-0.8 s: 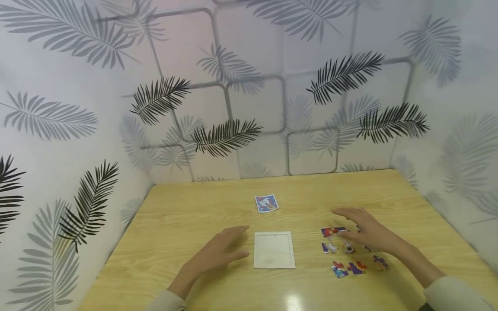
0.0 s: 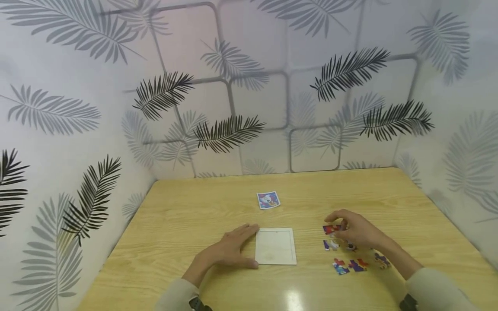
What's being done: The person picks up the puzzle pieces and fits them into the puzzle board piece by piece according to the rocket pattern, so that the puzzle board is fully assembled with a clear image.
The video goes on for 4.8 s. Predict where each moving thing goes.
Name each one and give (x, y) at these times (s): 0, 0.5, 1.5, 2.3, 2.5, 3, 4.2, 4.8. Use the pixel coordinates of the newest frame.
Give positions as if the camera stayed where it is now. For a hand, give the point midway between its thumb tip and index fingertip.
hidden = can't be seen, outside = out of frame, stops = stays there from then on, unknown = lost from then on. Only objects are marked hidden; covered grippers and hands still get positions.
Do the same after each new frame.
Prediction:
red and purple corner puzzle piece: (329, 230) (329, 230) (327, 231) (303, 226) (298, 226) (285, 225) (265, 235) (263, 234)
right hand: (325, 222) (326, 225) (324, 225) (301, 222) (297, 222) (285, 222) (266, 229) (264, 229)

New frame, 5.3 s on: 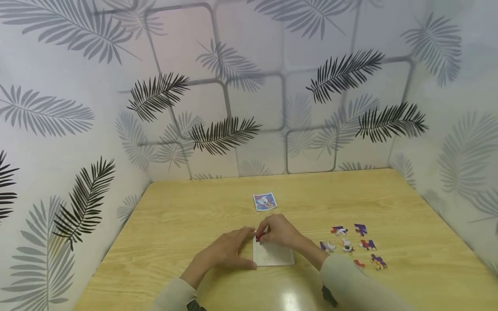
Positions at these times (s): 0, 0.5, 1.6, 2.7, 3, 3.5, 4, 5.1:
red, white and purple edge puzzle piece: (339, 231) (339, 231) (339, 231) (339, 231) (339, 231) (340, 231) (339, 230) (314, 224)
right hand: (260, 230) (271, 218) (307, 216) (331, 221) (334, 223) (334, 225) (334, 226) (311, 219)

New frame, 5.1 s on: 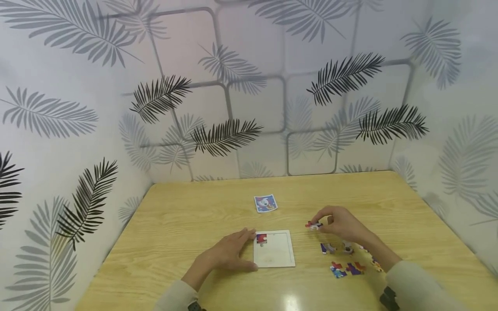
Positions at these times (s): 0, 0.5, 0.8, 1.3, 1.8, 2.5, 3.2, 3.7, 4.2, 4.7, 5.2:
red, white and purple edge puzzle piece: (314, 225) (299, 228) (291, 230) (282, 234) (274, 237) stops
right hand: (312, 221) (298, 223) (291, 225) (282, 228) (276, 230) (274, 232) (273, 233) (274, 233) (274, 234) (275, 234) (284, 225)

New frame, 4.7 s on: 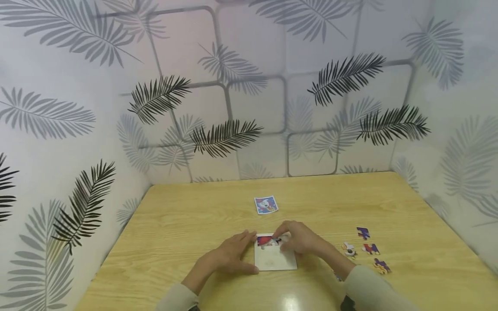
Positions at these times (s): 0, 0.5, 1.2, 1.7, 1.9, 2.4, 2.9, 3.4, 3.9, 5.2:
right hand: (276, 236) (285, 227) (305, 225) (322, 223) (329, 222) (349, 222) (356, 222) (356, 224) (356, 224) (349, 223)

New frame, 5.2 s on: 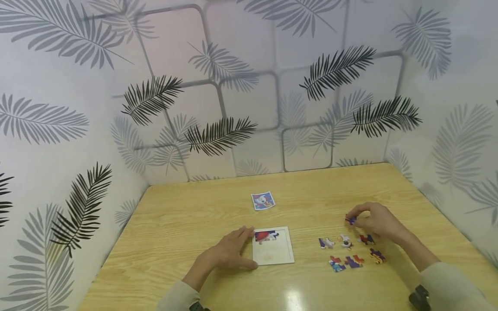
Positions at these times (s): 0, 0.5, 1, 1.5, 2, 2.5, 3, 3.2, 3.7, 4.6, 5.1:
dark purple corner puzzle piece: (351, 220) (334, 216) (314, 217) (303, 220) (290, 231) (282, 234) stops
right hand: (344, 215) (329, 214) (311, 214) (300, 216) (290, 226) (283, 228) (281, 229) (281, 229) (280, 231) (294, 224) (304, 227)

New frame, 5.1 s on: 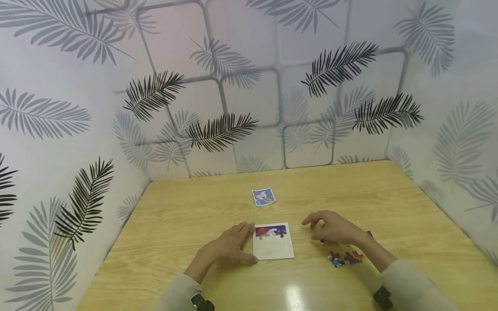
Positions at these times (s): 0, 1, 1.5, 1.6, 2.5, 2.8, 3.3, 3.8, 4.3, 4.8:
white and purple edge puzzle piece: (325, 241) (325, 241) (325, 238) (324, 237) (317, 230) (310, 228) (301, 226) (286, 229) (273, 234) (266, 238)
right hand: (304, 224) (320, 231) (320, 232) (320, 232) (312, 226) (307, 223) (299, 223) (285, 225) (274, 231) (266, 234)

